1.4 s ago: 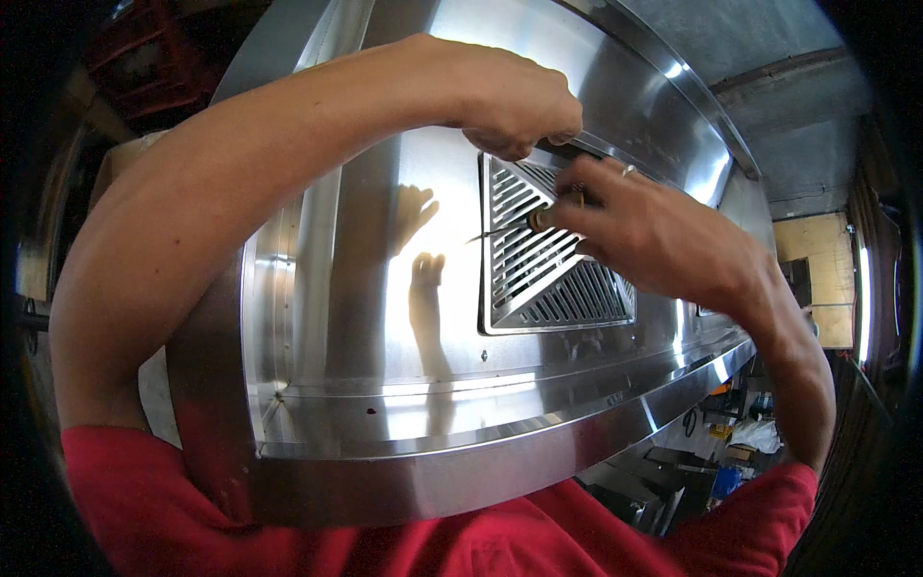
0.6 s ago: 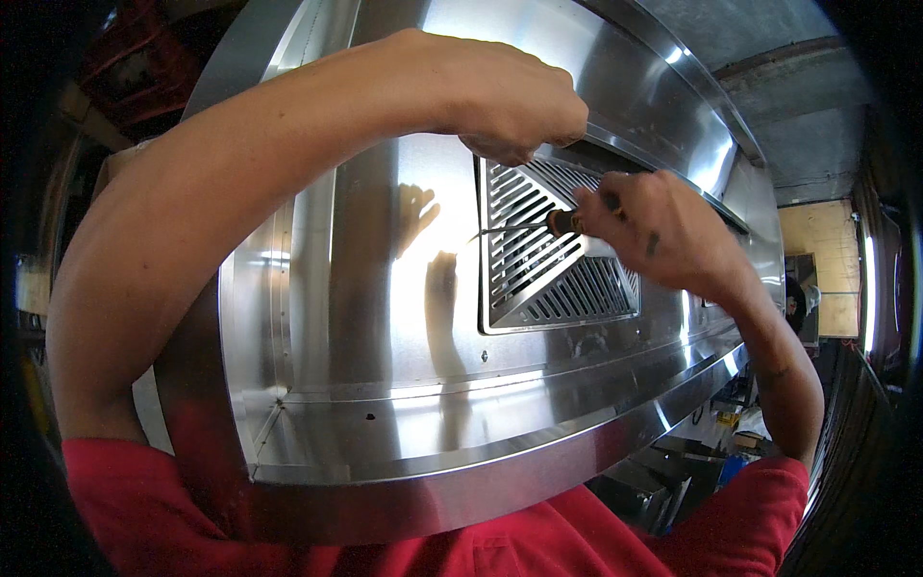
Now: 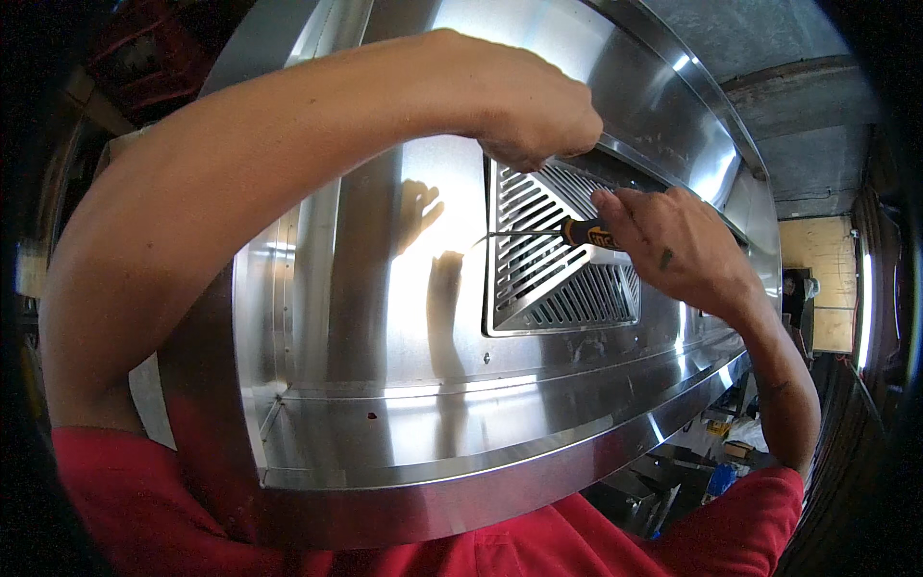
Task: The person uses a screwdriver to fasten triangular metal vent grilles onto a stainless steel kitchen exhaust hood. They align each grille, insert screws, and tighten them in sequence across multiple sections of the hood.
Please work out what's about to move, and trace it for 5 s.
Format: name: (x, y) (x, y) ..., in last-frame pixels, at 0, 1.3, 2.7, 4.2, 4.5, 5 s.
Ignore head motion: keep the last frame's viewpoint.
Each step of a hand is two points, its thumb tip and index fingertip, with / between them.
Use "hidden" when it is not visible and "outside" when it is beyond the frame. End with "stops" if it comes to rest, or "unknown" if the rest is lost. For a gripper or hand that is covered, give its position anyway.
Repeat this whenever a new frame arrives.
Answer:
black and orange screwdriver: (571, 232) (562, 222) (570, 233) (581, 199) (578, 172) (580, 188)
left hand: (513, 140)/(530, 140) (505, 146)/(521, 147) (510, 137)/(526, 135) (571, 236)/(577, 185) (571, 219)/(569, 189) (557, 211)/(574, 187)
right hand: (598, 221)/(623, 227) (622, 248)/(595, 216) (614, 222)/(630, 225) (609, 216)/(622, 181) (572, 190)/(612, 167) (591, 198)/(608, 167)

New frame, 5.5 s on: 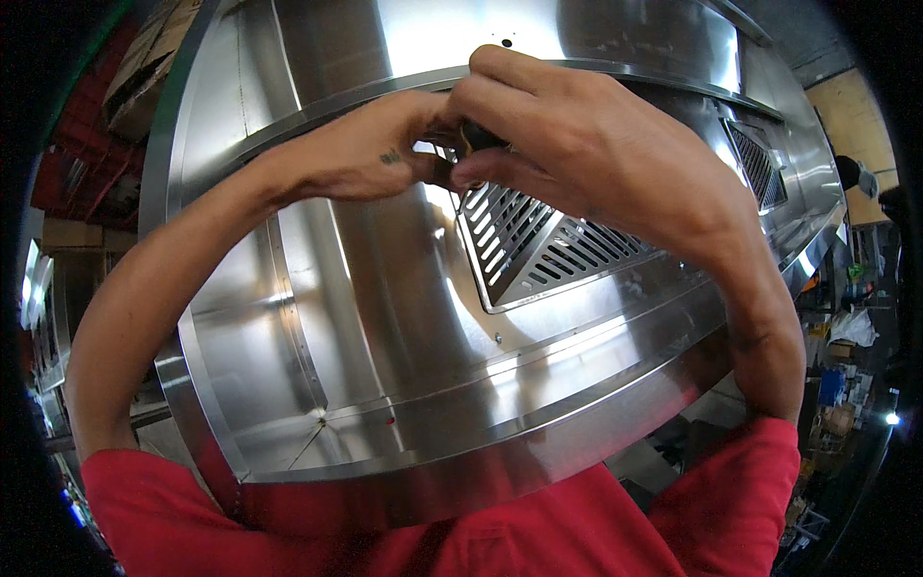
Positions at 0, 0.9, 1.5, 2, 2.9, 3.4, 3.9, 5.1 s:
left hand: (466, 178)/(493, 133) (462, 192)/(482, 153) (441, 180)/(473, 158) (481, 204)/(493, 173) (478, 206)/(499, 173) (473, 198)/(485, 170) (467, 197)/(497, 155) (468, 192)/(488, 158)
right hand: (464, 177)/(476, 116) (465, 192)/(488, 114) (458, 190)/(465, 125) (456, 166)/(517, 132) (462, 176)/(493, 116) (431, 171)/(490, 120) (455, 180)/(516, 129) (480, 187)/(463, 116)

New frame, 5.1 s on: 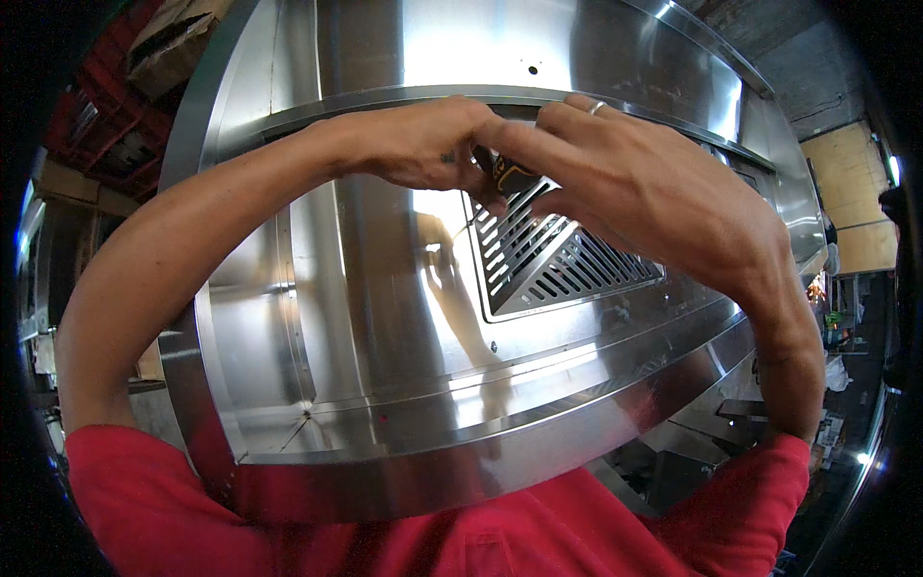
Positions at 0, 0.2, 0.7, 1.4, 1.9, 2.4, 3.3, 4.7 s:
black and orange screwdriver: (508, 176) (525, 169) (524, 174) (520, 175) (515, 161) (520, 163) (529, 163) (522, 171)
left hand: (503, 206)/(522, 178) (508, 210)/(528, 185) (511, 207)/(527, 180) (487, 197)/(515, 187) (512, 212)/(508, 186) (511, 211)/(508, 186) (498, 194)/(504, 181) (496, 191)/(515, 183)
right hand: (524, 204)/(520, 138) (515, 195)/(541, 145) (514, 174)/(554, 143) (521, 207)/(549, 149) (514, 183)/(536, 136) (511, 162)/(562, 147) (514, 188)/(561, 153) (592, 195)/(577, 119)

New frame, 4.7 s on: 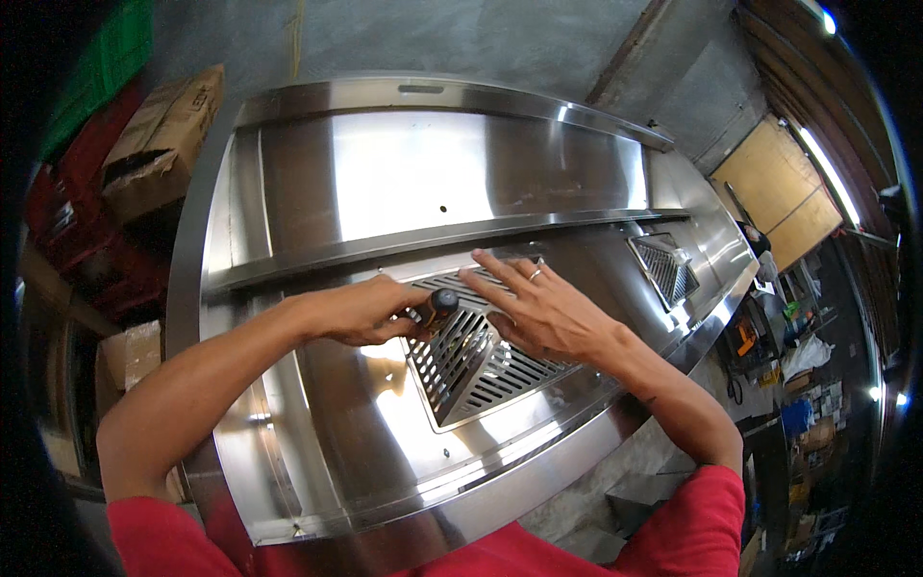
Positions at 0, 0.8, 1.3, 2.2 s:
black and orange screwdriver: (433, 313) (436, 314) (418, 331) (434, 336)
left hand: (415, 333)/(429, 323) (378, 294)/(408, 275) (361, 284)/(391, 265) (371, 277)/(392, 263)
right hand: (488, 320)/(465, 266) (432, 300)/(471, 289) (441, 322)/(444, 307) (436, 342)/(458, 320)

